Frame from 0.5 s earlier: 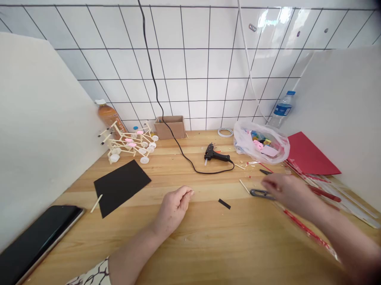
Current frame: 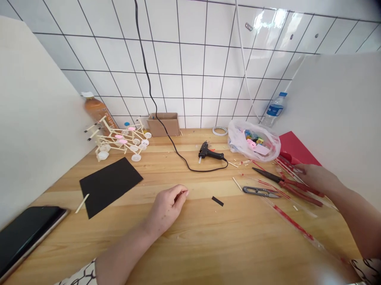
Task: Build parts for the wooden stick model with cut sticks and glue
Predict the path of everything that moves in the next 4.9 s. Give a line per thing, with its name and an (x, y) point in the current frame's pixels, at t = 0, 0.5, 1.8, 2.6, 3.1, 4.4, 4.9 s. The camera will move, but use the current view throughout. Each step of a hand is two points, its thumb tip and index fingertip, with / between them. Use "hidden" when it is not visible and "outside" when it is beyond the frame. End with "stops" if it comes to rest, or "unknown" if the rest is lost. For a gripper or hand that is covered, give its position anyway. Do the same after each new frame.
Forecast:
pair of wooden chopsticks: hidden (292, 172) (236, 168) (189, 194) (185, 200) (187, 193) (186, 192)
clear and red plastic chopstick wrapper: hidden (292, 172) (234, 167) (187, 192) (184, 199) (191, 199) (190, 202)
left hand: (186, 192)/(187, 199) (187, 193)/(187, 201) (186, 187)/(189, 189) (167, 170)/(173, 175) (170, 173)/(173, 179) (178, 177)/(182, 179) (181, 183)/(187, 189)
right hand: (295, 171)/(294, 171) (293, 171)/(293, 176) (244, 195)/(237, 192) (206, 207)/(209, 222) (203, 225)/(211, 239) (202, 215)/(206, 229) (199, 218)/(202, 232)

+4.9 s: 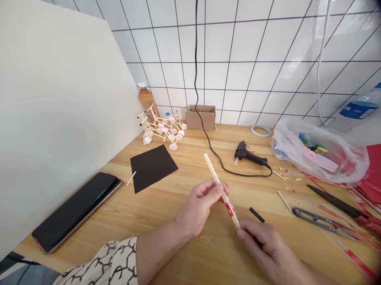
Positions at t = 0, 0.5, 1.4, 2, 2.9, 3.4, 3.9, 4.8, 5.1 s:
pair of wooden chopsticks: (224, 196) (233, 201) (232, 200) (244, 187) (260, 165) (255, 167) (253, 170) (244, 193) (237, 201)
clear and red plastic chopstick wrapper: (229, 208) (212, 207) (198, 197) (180, 191) (121, 196) (87, 198) (84, 205) (78, 219) (78, 219)
left hand: (223, 186)/(228, 194) (232, 202)/(236, 212) (219, 198)/(213, 207) (203, 182)/(198, 192) unknown
right hand: (238, 231)/(239, 247) (260, 214)/(251, 203) (259, 202)/(258, 212) (286, 188)/(286, 196) (288, 178)/(284, 188) (285, 180)/(285, 192) (281, 182)/(282, 196) (268, 196)/(268, 206) (262, 206)/(258, 204)

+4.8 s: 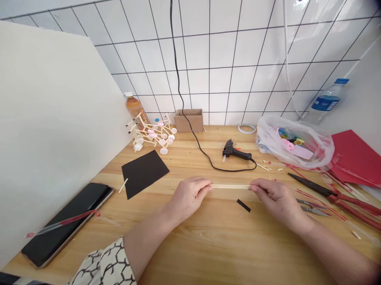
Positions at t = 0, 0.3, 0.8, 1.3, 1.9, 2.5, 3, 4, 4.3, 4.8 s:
pair of wooden chopsticks: (230, 186) (223, 194) (221, 196) (224, 202) (217, 186) (215, 198) (198, 181) (207, 208) stops
left hand: (211, 186)/(215, 187) (214, 195)/(210, 208) (217, 198)/(216, 209) (211, 198)/(210, 210) (206, 176)/(210, 176) (208, 180)/(213, 184) (204, 179)/(207, 190) (222, 209)/(216, 219) (219, 213)/(219, 222) (232, 211)/(231, 226)
right hand: (250, 185)/(252, 195) (244, 195)/(242, 194) (252, 189)/(242, 186) (242, 207)/(243, 217) (233, 205)/(244, 226) (227, 225)/(238, 244) (224, 221)/(227, 231) (225, 210)/(226, 214) (222, 211)/(226, 220) (230, 213)/(231, 223)

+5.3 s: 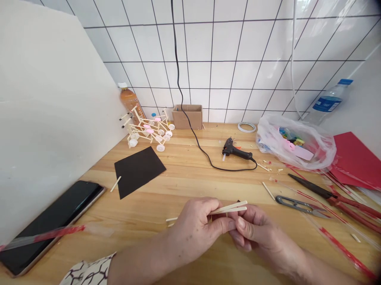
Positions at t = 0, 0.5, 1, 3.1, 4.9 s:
pair of wooden chopsticks: (210, 213) (210, 215) (207, 210) (207, 213) (197, 203)
left hand: (239, 220)/(237, 228) (235, 216)/(230, 232) (232, 210)/(226, 226) (229, 208)/(227, 227) (215, 193)/(213, 211)
right hand: (235, 220)/(237, 231) (234, 215)/(235, 226) (234, 209)/(235, 219) (233, 212)/(234, 217) unknown

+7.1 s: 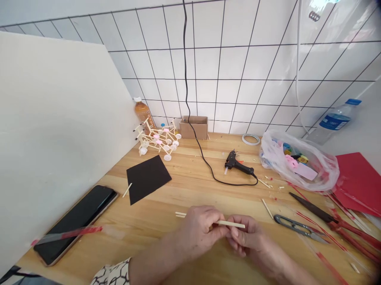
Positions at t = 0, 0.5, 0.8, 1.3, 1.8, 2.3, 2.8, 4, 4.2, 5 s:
pair of wooden chopsticks: (210, 220) (208, 221) (209, 222) (206, 216) (207, 219) (212, 220) (214, 221) (219, 222) (220, 220) (219, 217)
left hand: (229, 228)/(223, 231) (229, 228)/(218, 235) (226, 226)/(219, 237) (223, 212)/(222, 217) (222, 214)/(219, 232) (223, 216)/(218, 236) (224, 218)/(217, 237) (224, 221)/(219, 237) (222, 219)/(218, 234) (220, 218)/(218, 231)
right hand: (229, 228)/(232, 237) (229, 227)/(233, 239) (228, 226)/(235, 236) (233, 220)/(239, 230) (235, 217)/(234, 217) (234, 215)/(231, 219) (235, 214)/(234, 222) (235, 213)/(241, 230) (237, 212)/(243, 229) (237, 210)/(242, 225)

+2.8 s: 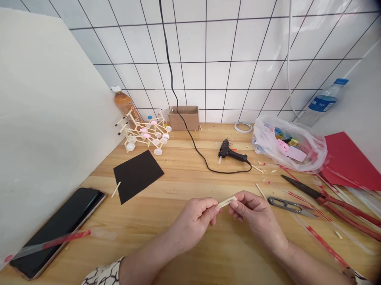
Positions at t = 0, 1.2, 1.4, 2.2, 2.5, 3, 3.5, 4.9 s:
pair of wooden chopsticks: (210, 211) (215, 210) (216, 208) (215, 206) (214, 201) (205, 196) (207, 200) (213, 214)
left hand: (220, 206)/(214, 225) (220, 209)/(216, 224) (218, 207)/(215, 222) (216, 206)/(215, 219) (214, 202)/(212, 214) (210, 194)/(211, 202) (213, 198)/(213, 207) (220, 212)/(221, 223)
right hand: (231, 201)/(230, 209) (231, 200)/(237, 215) (232, 199)/(239, 214) (233, 197)/(238, 211) (239, 192)/(240, 203) unknown

